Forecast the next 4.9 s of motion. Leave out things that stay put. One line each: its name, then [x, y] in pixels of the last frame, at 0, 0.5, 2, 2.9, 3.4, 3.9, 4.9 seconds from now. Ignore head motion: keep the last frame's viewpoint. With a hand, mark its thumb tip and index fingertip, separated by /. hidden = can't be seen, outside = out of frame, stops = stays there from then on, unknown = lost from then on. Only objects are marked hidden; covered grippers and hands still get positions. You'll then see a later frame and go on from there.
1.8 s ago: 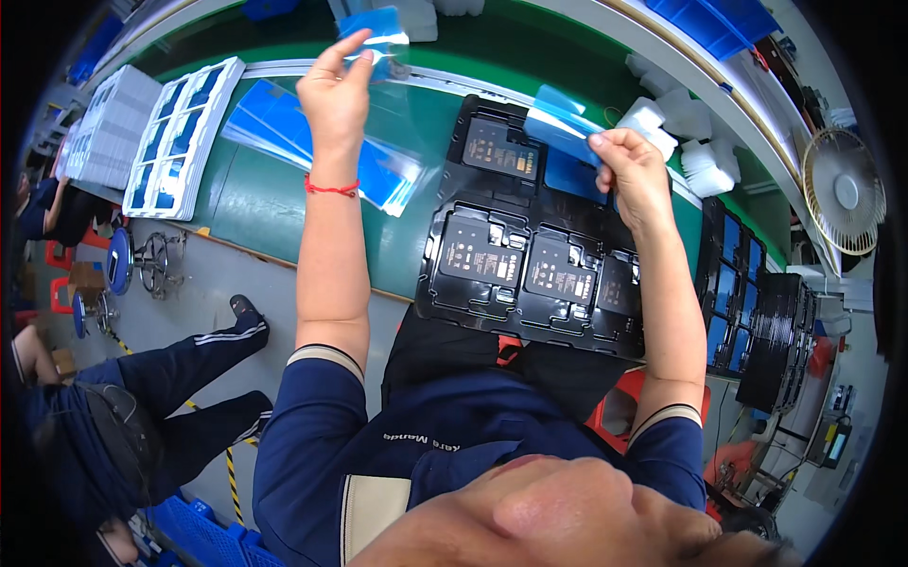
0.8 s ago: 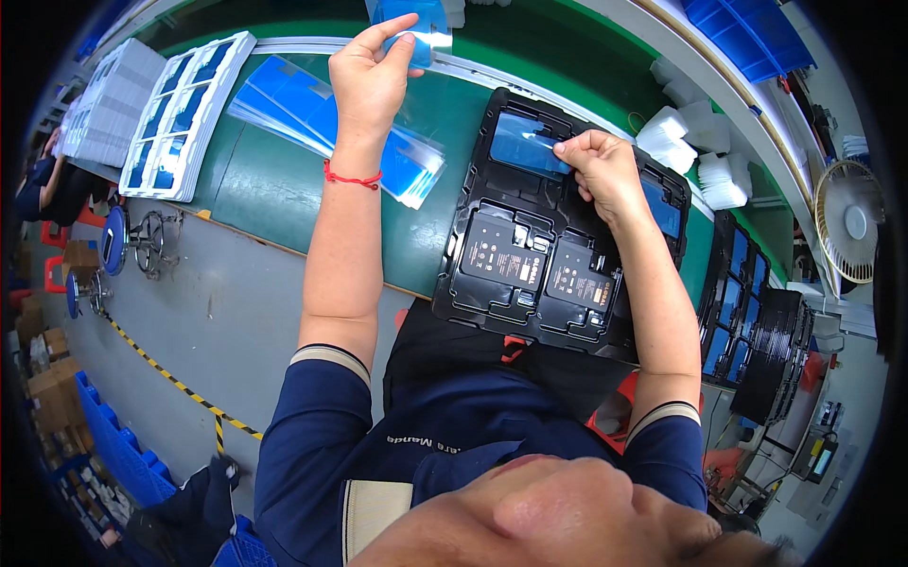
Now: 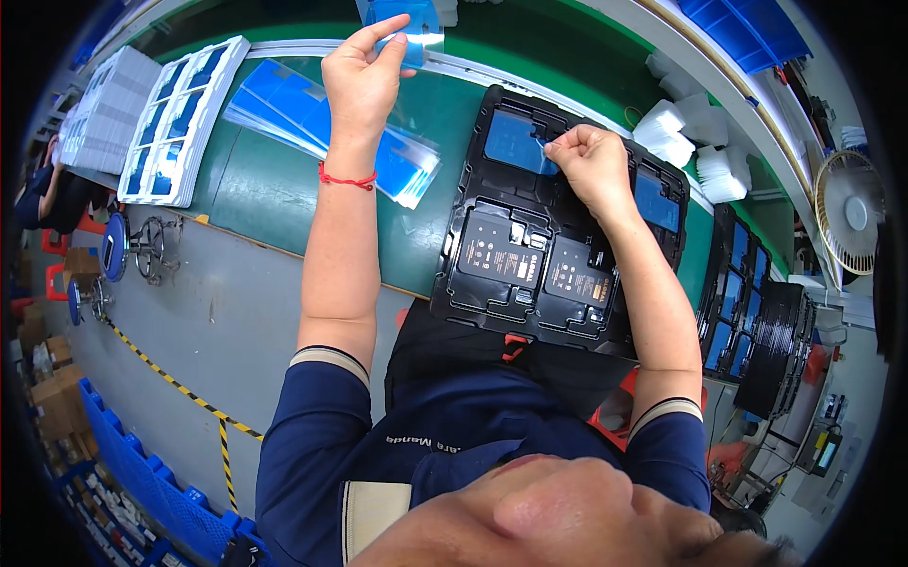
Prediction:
clear backing strip with blue films: [404, 35] [439, 50] [546, 127] [450, 54] [448, 76] [452, 75] [461, 83]
blue protective film piece: hidden hidden [591, 150] [693, 222] [634, 291] stops
left hand: [405, 34]/[405, 16] [440, 46]/[439, 17] [550, 156]/[556, 118] [457, 62]/[454, 43] [447, 57]/[443, 37] [450, 59]/[446, 40] [459, 63]/[454, 43]
right hand: [549, 149]/[558, 152] [570, 127]/[595, 111] [571, 167]/[600, 88] [711, 238]/[711, 240] [657, 294]/[659, 299] [656, 293]/[659, 298] [658, 289]/[674, 286]

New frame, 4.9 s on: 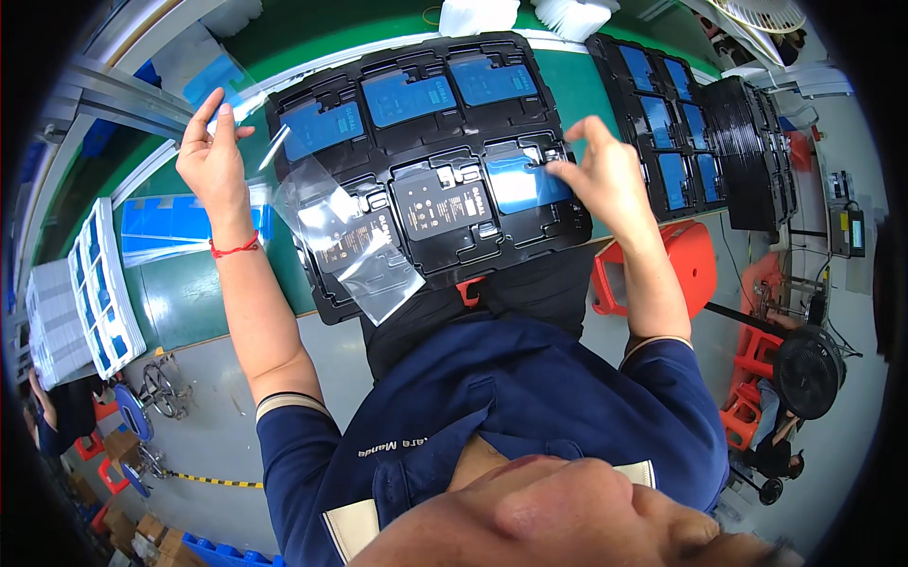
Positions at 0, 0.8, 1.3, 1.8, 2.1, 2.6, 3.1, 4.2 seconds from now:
clear backing strip with blue films: [244, 116] [319, 146] [326, 164] [235, 146] [283, 176] [310, 172] [310, 160] [301, 169]
blue protective film piece: [217, 84] [333, 103] [382, 79] outside [308, 109] [322, 116] [440, 158] [450, 199]
left hand: [228, 106]/[218, 92] [343, 125]/[322, 67] [310, 116]/[280, 65] [217, 120]/[238, 93] [241, 116]/[285, 103] [287, 124]/[299, 112] [288, 110]/[296, 91] [293, 108]/[302, 90]
right hand: [558, 161]/[575, 147] [357, 121]/[354, 101] [384, 60]/[382, 60] [449, 4]/[435, 8] [356, 122]/[343, 108] [356, 106]/[367, 107] [477, 148]/[483, 149] [477, 185]/[481, 184]

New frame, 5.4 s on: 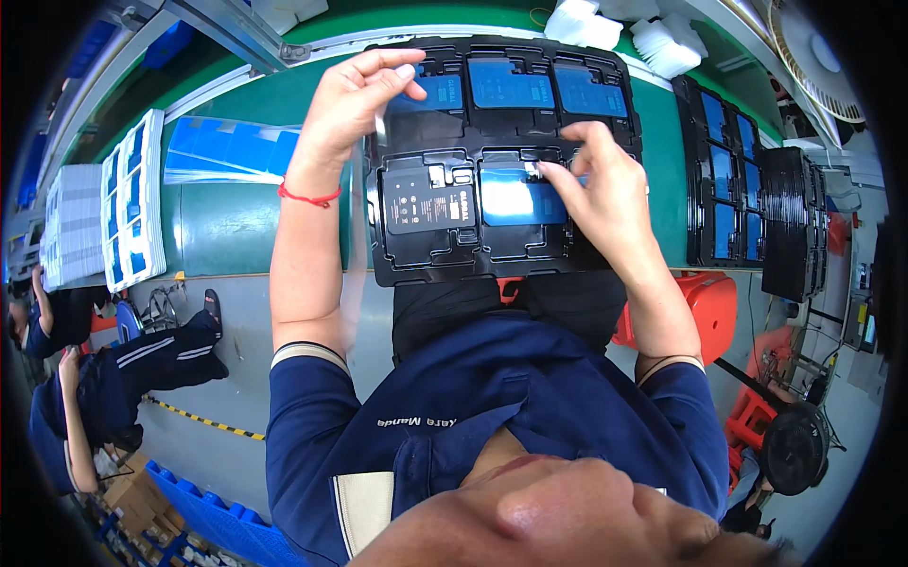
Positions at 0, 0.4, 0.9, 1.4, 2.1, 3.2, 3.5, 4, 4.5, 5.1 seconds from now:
clear backing strip with blue films: [376, 135] [464, 133] [711, 282] hidden hidden hidden hidden hidden hidden hidden
clear backing strip with blue films: hidden hidden hidden [237, 153] [237, 153] [237, 153] [237, 153] [250, 140] [350, 46] [437, 58]
left hand: [410, 67]/[421, 54] [479, 122]/[466, 41] [315, 57]/[293, 44] [301, 144]/[259, 134] [318, 130]/[274, 121] [339, 136]/[299, 117] [333, 136]/[303, 118] [272, 130]/[254, 125] [362, 30]/[350, 37] [461, 81]/[433, 37]
right hand: [548, 169]/[573, 134] [465, 148]/[479, 78] [727, 280]/[718, 271] [650, 289]/[649, 284] [663, 214]/[659, 216] [650, 210]/[654, 208] [641, 222]/[647, 219] [635, 260]/[643, 251] [583, 264]/[574, 235] [545, 45]/[540, 41]

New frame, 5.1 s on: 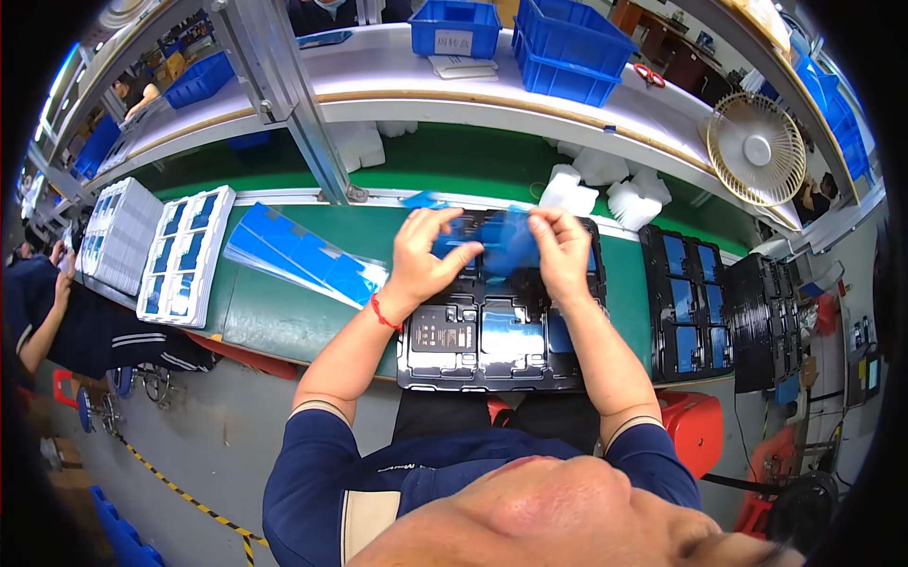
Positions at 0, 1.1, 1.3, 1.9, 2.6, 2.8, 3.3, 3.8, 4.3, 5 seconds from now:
clear backing strip with blue films: [461, 227] [462, 226] [450, 219] [408, 206] stops
blue protective film piece: [562, 333] [562, 333] [562, 333] [562, 333] [562, 333] [562, 333] [562, 333] [562, 333] [569, 328] [587, 327]
blue protective film piece: [508, 241] [500, 250] [498, 244] [445, 325] [445, 330] [445, 332] [445, 332] [443, 331] [445, 333] [436, 330]
left hand: [475, 245]/[460, 211] [481, 267]/[481, 253] [467, 245]/[462, 245] [427, 205]/[432, 191] [428, 207]/[434, 196] [430, 208]/[435, 197] [428, 209]/[435, 198] [431, 210]/[437, 199] [439, 217]/[441, 208] [420, 209]/[422, 200]
right hand: [533, 219]/[530, 216] [501, 271]/[518, 203] [516, 244]/[522, 235] [475, 322]/[483, 325] [474, 329]/[481, 332] [474, 330]/[481, 334] [476, 331]/[481, 335] [475, 333]/[482, 307] [609, 292]/[616, 300] [610, 292]/[605, 272]

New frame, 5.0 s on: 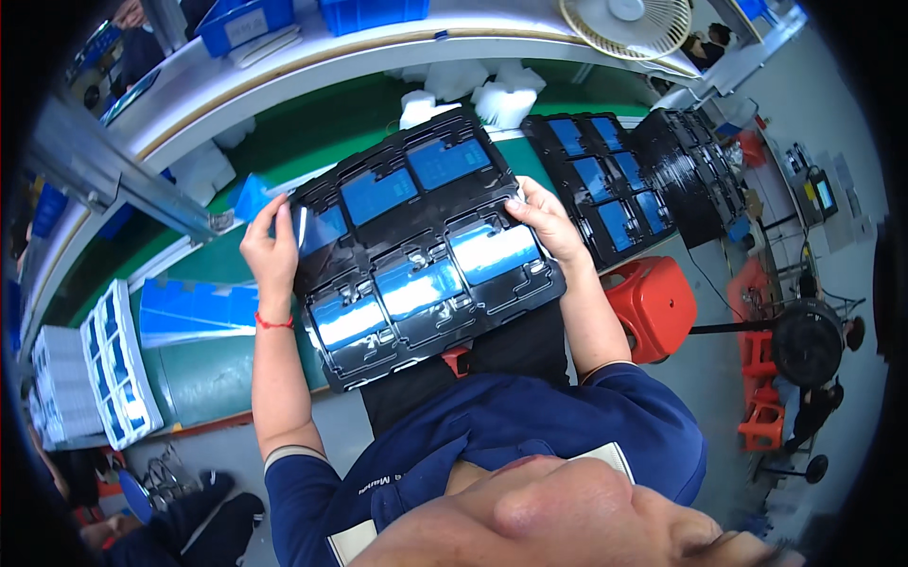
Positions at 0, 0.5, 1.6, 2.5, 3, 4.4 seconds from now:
black plastic battery tray: [407, 241] [567, 180] [604, 177] [550, 177] stops
clear backing strip with blue films: [270, 206] [260, 214] [259, 213] [271, 205] [304, 205] [325, 194]
blue protective film piece: [321, 227] [513, 127] [560, 132] [568, 133] stops
blue protective film piece: [495, 251] [622, 238] [651, 204] [654, 213] stops
blue protective film piece: [420, 285] [559, 208] [616, 219] stops
blue protective film piece: [348, 319] [487, 183] hidden hidden hidden hidden
left hand: [281, 205]/[281, 195] [267, 205]/[267, 194] [267, 207]/[268, 197] [289, 209]/[283, 185] [332, 225]/[300, 172] [340, 228]/[302, 171]
right hand: [509, 203]/[497, 184] [654, 220]/[645, 206] [623, 227]/[658, 242] [566, 170]/[589, 146] [324, 208]/[311, 175] [342, 206]/[327, 170]

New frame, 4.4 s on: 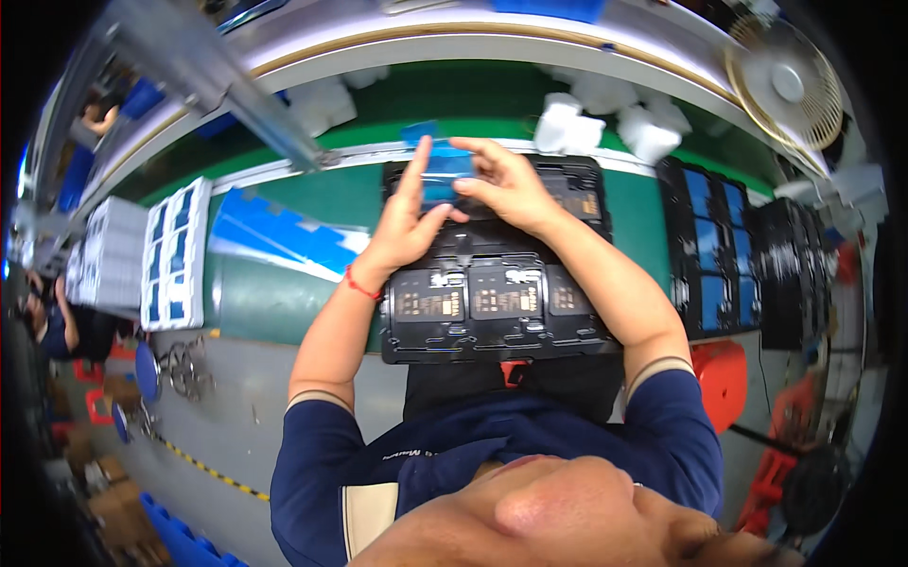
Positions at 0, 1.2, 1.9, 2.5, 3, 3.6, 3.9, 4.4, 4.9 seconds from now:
clear backing strip with blue films: [443, 167] [454, 171] [441, 167] [428, 174] [277, 141] [363, 149] stops
blue protective film piece: hidden hidden hidden [467, 174] [435, 187] [428, 197] stops
left hand: [448, 206]/[426, 138] [466, 190]/[446, 210] [467, 200]/[452, 177] [441, 182]/[432, 191] [303, 162]/[307, 140] [382, 180]/[379, 169] [384, 181]/[380, 170] [406, 198]/[387, 168] [407, 199]/[386, 167]
right hand: [457, 185]/[451, 144] [486, 165]/[484, 158] [497, 166]/[505, 98] [486, 164]/[496, 163] [459, 178]/[472, 184] [451, 188]/[466, 193] [453, 190]/[465, 193] [452, 192]/[465, 198] [454, 197]/[465, 198]

